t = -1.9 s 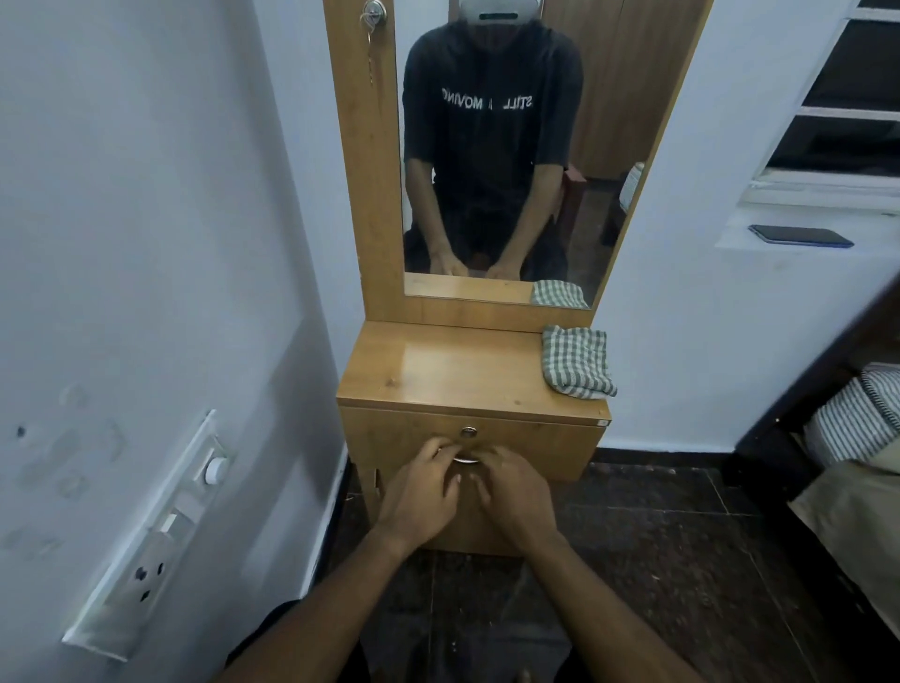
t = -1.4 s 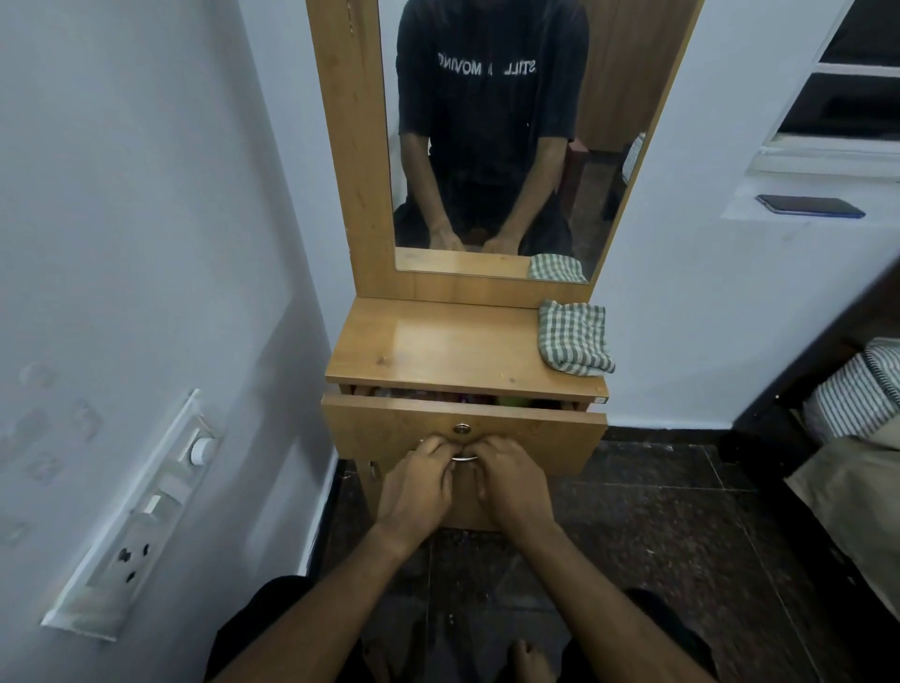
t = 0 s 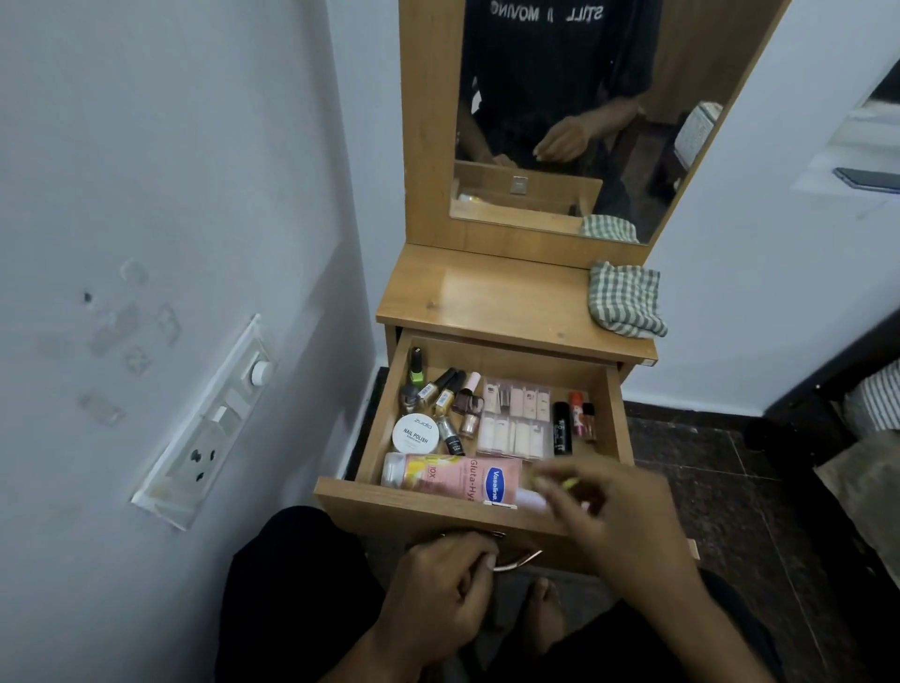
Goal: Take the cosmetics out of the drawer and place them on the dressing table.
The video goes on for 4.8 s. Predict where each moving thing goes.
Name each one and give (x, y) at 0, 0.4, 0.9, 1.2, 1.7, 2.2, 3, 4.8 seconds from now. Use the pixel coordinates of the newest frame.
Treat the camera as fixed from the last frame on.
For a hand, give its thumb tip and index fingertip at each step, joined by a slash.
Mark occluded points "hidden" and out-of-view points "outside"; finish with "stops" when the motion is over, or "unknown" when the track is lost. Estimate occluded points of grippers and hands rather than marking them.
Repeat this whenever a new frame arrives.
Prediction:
nail polish with rose-gold cap: (470, 421) (470, 421) (470, 421) hidden hidden hidden hidden (418, 233)
right hand: (536, 491)/(529, 471) (506, 402)/(506, 392) (450, 424)/(465, 410) (464, 446)/(461, 406) (465, 440)/(461, 410) unknown

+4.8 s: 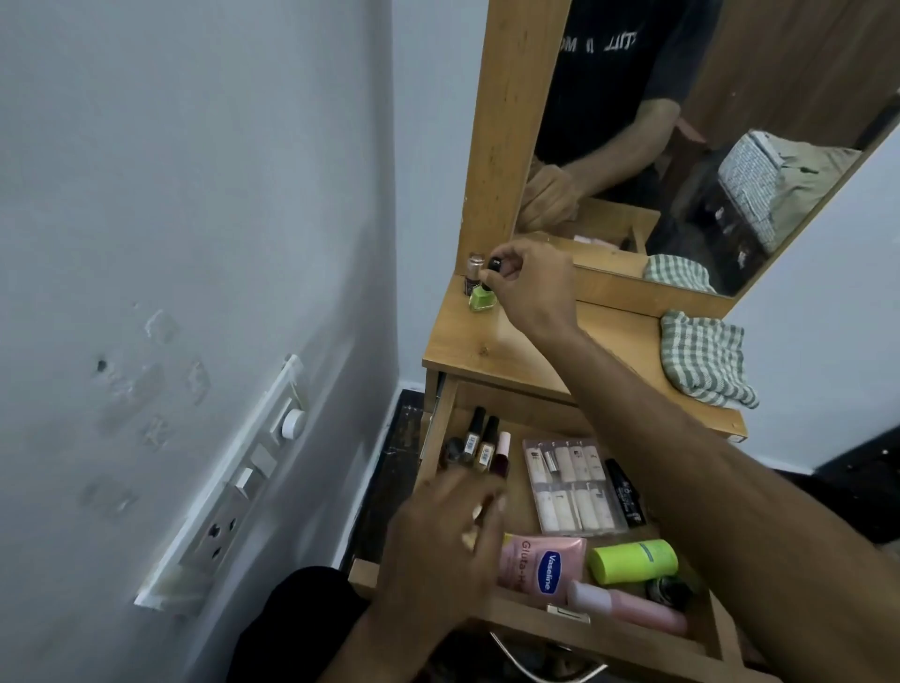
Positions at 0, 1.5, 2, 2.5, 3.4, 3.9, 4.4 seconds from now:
glitter nail polish with black cap: (451, 453) (466, 280) (479, 297) stops
yellow nail polish with black cap: (487, 448) (481, 462) (489, 456) (546, 380) (505, 294) stops
clear nail polish with black cap: (472, 437) (472, 437) (472, 437) (472, 437) (493, 426) (506, 420) (461, 301)

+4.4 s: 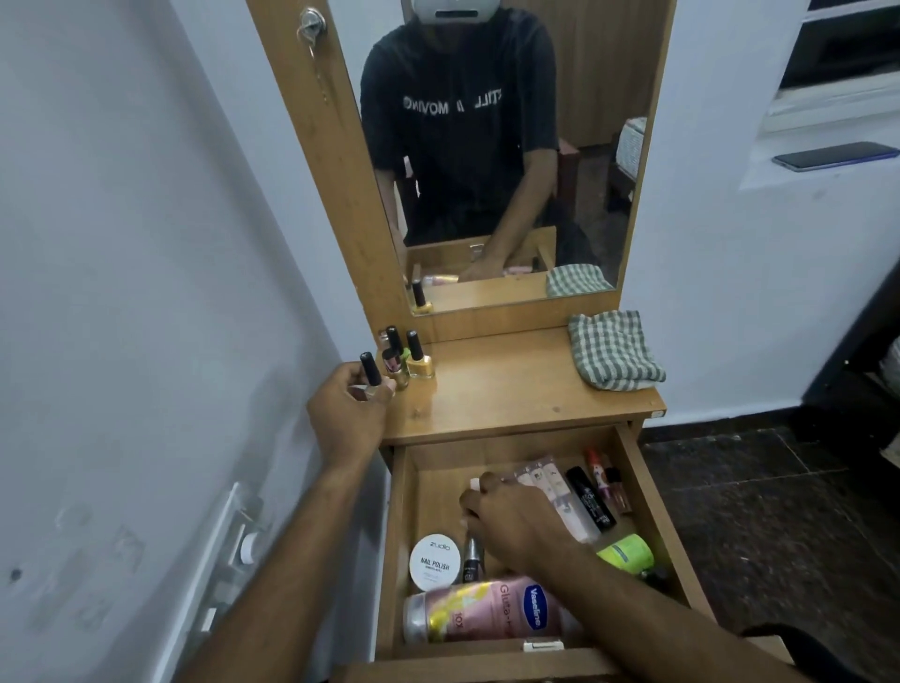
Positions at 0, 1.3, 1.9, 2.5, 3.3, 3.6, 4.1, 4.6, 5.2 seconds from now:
dark nail polish with white cap: (475, 494) (419, 370) (411, 372) stops
dark nail polish with silver cap: (472, 559) (472, 559) (453, 505) (432, 446) (395, 388) stops
clear box of artificial nails: (554, 496) (554, 496) (554, 496) (554, 496) (554, 496) (554, 496) (537, 509) (543, 497) (526, 514)
left hand: (394, 380)/(379, 374) (440, 511)/(450, 512) (487, 537)/(473, 531) (450, 447)/(443, 439) (407, 384)/(383, 370) (395, 412)/(382, 414) (535, 507)/(523, 520) (528, 483)/(516, 484) (498, 507)/(481, 503)
right hand: (464, 512)/(469, 499) (417, 382)/(416, 362) (438, 410)/(448, 366) (542, 477)/(543, 467) (513, 522)/(511, 505) (547, 500)/(548, 482) (550, 511)/(561, 492) (549, 503)/(550, 477) (560, 500)/(563, 473)

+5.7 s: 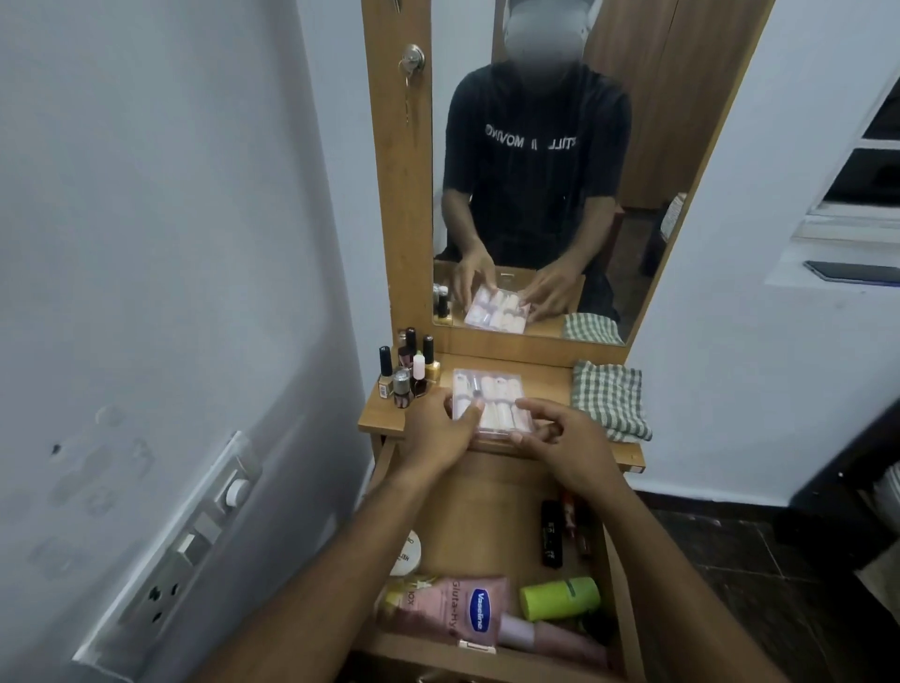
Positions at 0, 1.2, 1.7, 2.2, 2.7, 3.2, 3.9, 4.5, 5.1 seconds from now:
black lipstick tube: (551, 532) (556, 519) (427, 413) (428, 388) stops
lip balm with red cap: (570, 513) hidden hidden hidden (515, 406) (446, 376) (446, 382) (441, 377) (450, 382)
left hand: (479, 398)/(470, 395) (566, 528)/(547, 527) (441, 424)/(425, 413) (441, 398)/(422, 391) (421, 442)/(409, 422) (413, 504)/(405, 486) (413, 506)/(410, 494) stops
right hand: (512, 437)/(515, 401) (571, 501)/(573, 502) (557, 496)/(557, 505) (555, 505)/(549, 513) (511, 408)/(526, 388) (447, 384)/(448, 362) (444, 391)/(451, 370) (445, 401)/(452, 360) (444, 402)/(444, 367)

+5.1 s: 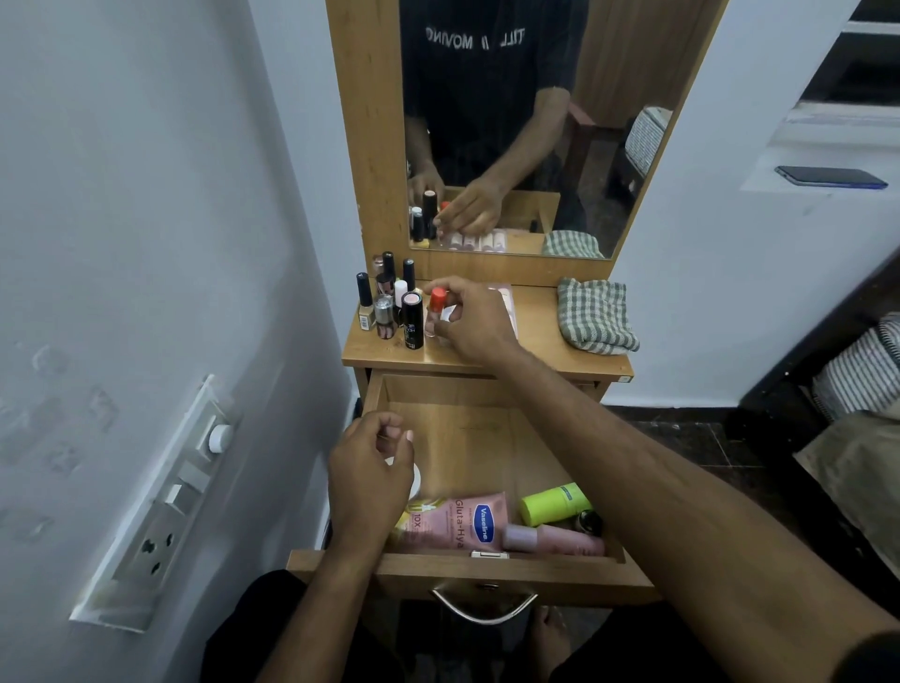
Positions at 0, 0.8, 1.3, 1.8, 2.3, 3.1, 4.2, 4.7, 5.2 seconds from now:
lip balm with red cap: (436, 307) (448, 287) (439, 296) (431, 304) stops
small pink nail polish with black cap: hidden hidden hidden (572, 455) (543, 436) (493, 404) (363, 332) stops
lime green cylindrical container: (557, 503) (557, 503) (557, 503) (557, 503) (557, 503) (557, 503) (529, 476) (544, 272) (527, 271)
left hand: (406, 433)/(404, 423) (405, 432)/(405, 424) (406, 433)/(404, 425) (410, 438)/(407, 431) (453, 458)/(451, 443) (484, 425)/(479, 392) (381, 341)/(359, 338) (367, 343)/(334, 333) (458, 447)/(449, 433)
right hand: (431, 329)/(428, 293) (427, 284)/(436, 287) (427, 290)/(429, 286) (451, 279)/(458, 263) (557, 442)/(558, 446) (494, 416)/(488, 406) (533, 493)/(522, 464) (532, 278)/(548, 264) (515, 285)/(539, 268)

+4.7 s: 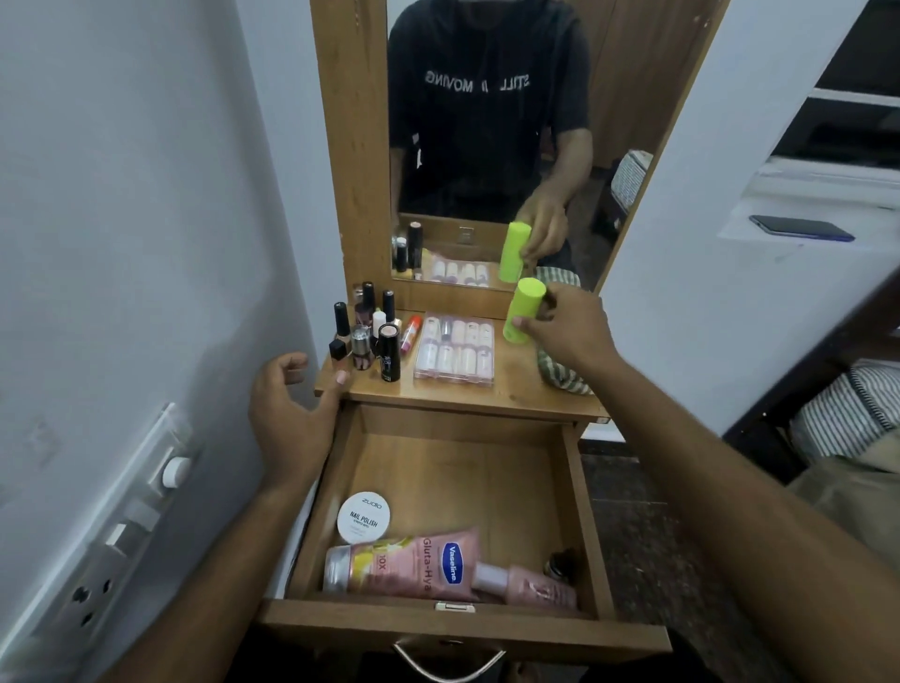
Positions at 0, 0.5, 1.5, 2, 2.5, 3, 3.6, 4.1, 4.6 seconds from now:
pink Vaseline lotion tube: (404, 566) (404, 566) (450, 339) (462, 337) (477, 331) (486, 335) stops
round white nail polish remover jar: (363, 518) (363, 518) (363, 518) (363, 518) (363, 518) (363, 518) (363, 518) (402, 467) (447, 409)
pink bottle with lilac cap: (525, 584) (525, 584) (525, 584) (525, 584) (525, 584) (525, 584) (525, 584) (494, 595) (509, 506)
left hand: (340, 375)/(307, 363) (428, 487)/(420, 472) (455, 333)/(444, 342) (465, 326)/(470, 347) (484, 309)/(482, 340) (468, 327)/(469, 333) (414, 476)/(405, 471) (378, 506)/(391, 495) (465, 427)/(449, 384)
right hand: (512, 315)/(528, 302) (495, 321)/(520, 304) (515, 493)/(514, 478) (505, 513)/(495, 492) (503, 514)/(495, 499) (509, 503)/(508, 500) (495, 591)/(481, 554) (473, 583)/(494, 584) (493, 527)/(495, 497)

